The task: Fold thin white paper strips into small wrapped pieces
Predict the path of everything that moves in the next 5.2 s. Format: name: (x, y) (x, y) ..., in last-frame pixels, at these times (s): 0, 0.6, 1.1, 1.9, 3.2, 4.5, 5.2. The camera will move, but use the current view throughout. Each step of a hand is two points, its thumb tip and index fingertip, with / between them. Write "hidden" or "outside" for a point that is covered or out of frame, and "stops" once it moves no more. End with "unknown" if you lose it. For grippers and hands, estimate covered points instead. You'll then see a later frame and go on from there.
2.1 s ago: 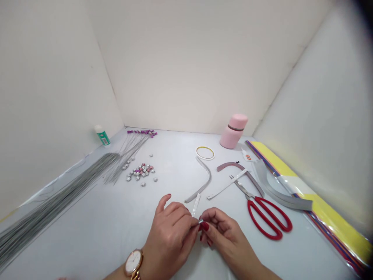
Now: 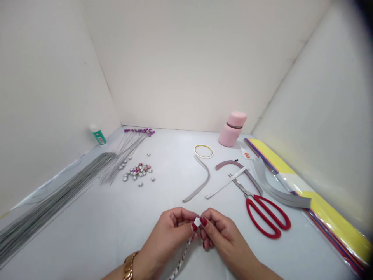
right hand: (201, 216)/(201, 231) (201, 220)/(201, 237) (201, 224)/(200, 240) (202, 217)/(203, 233) (202, 226)/(204, 244) (201, 218)/(201, 231) (202, 214)/(201, 234)

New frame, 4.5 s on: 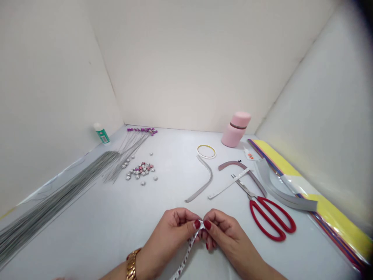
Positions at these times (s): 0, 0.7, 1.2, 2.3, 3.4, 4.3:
white patterned paper strip: (197, 231) (200, 228) (196, 232) (200, 221) (203, 220) (206, 220)
left hand: (203, 221)/(203, 228) (203, 223)/(203, 230) (203, 221)/(205, 230) (191, 220)/(198, 220) (204, 228)/(200, 227) (201, 221)/(203, 229)
right hand: (204, 218)/(204, 231) (205, 214)/(204, 234) (202, 220)/(205, 232) (207, 216)/(207, 226) (210, 230)/(207, 241) (212, 224)/(208, 228)

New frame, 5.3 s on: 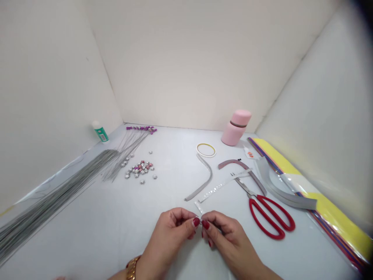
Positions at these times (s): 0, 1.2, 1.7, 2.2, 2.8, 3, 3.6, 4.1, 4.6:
white patterned paper strip: (200, 215) (198, 220) (201, 223) (200, 222) (200, 222) (200, 223) (199, 222) (199, 224) (206, 264)
left hand: (200, 220)/(199, 227) (202, 223)/(200, 228) (200, 221)/(200, 230) (199, 219)/(200, 228) (198, 219)/(199, 230) (199, 218)/(200, 219) (197, 216)/(197, 217) (193, 218)/(198, 218) (193, 225)/(203, 225)
right hand: (204, 224)/(200, 233) (203, 227)/(200, 233) (201, 223)/(200, 233) (204, 222)/(202, 232) (202, 222)/(201, 231) (202, 221)/(202, 232) (202, 223)/(202, 234) (200, 226)/(203, 243) (201, 224)/(202, 243)

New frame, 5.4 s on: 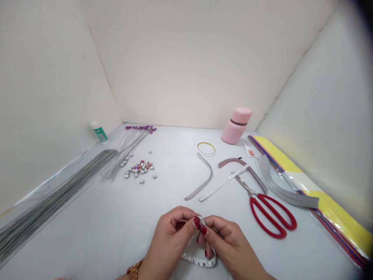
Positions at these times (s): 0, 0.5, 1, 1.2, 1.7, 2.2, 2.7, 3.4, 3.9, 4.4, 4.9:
white patterned paper strip: (203, 260) (205, 254) (199, 246) (200, 246) (207, 242) (204, 233) (210, 240) (206, 234) (204, 236) (207, 235) (207, 238)
left hand: (200, 219)/(201, 227) (199, 218)/(200, 226) (195, 225)/(204, 223) (197, 227)/(208, 223) (198, 221)/(202, 224) (194, 215)/(197, 219) (197, 224)/(205, 225) (201, 218)/(203, 222) (197, 225)/(208, 222) (200, 219)/(203, 224) (197, 220)/(200, 222)
right hand: (200, 222)/(202, 242) (201, 225)/(203, 249) (205, 220)/(197, 243) (205, 218)/(196, 237) (204, 218)/(201, 242) (201, 228)/(197, 237) (209, 220)/(201, 234) (203, 222)/(201, 235) (204, 221)/(199, 225) (205, 221)/(200, 232) (206, 223)/(201, 235)

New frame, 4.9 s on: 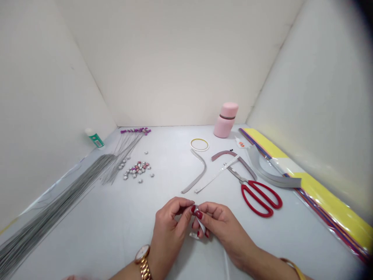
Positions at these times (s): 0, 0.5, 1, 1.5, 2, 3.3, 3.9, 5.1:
white patterned paper strip: (200, 222) (200, 223) (203, 227) (202, 227) (200, 228) (202, 225) (199, 218) (198, 215)
right hand: (197, 209)/(195, 221) (196, 211)/(196, 224) (199, 206)/(194, 213) (197, 210)/(197, 223) (196, 212)/(194, 218) stops

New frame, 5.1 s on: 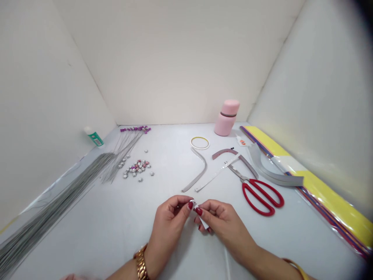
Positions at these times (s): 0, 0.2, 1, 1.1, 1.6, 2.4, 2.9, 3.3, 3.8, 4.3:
left hand: (194, 204)/(195, 204) (191, 206)/(195, 206) (194, 206)/(198, 210) (193, 205)/(195, 206) (193, 202)/(193, 204) (192, 210)/(201, 209) (197, 205)/(198, 209) (196, 204)/(197, 203) (196, 207)/(198, 213) (198, 204)/(199, 209)
right hand: (196, 207)/(197, 218) (197, 209)/(196, 218) (196, 208)/(192, 213) (195, 210)/(193, 215) (196, 209)/(194, 219) (200, 206)/(197, 214) (197, 207)/(196, 215) (197, 207)/(196, 218) (198, 209)/(198, 224) (198, 205)/(198, 218)

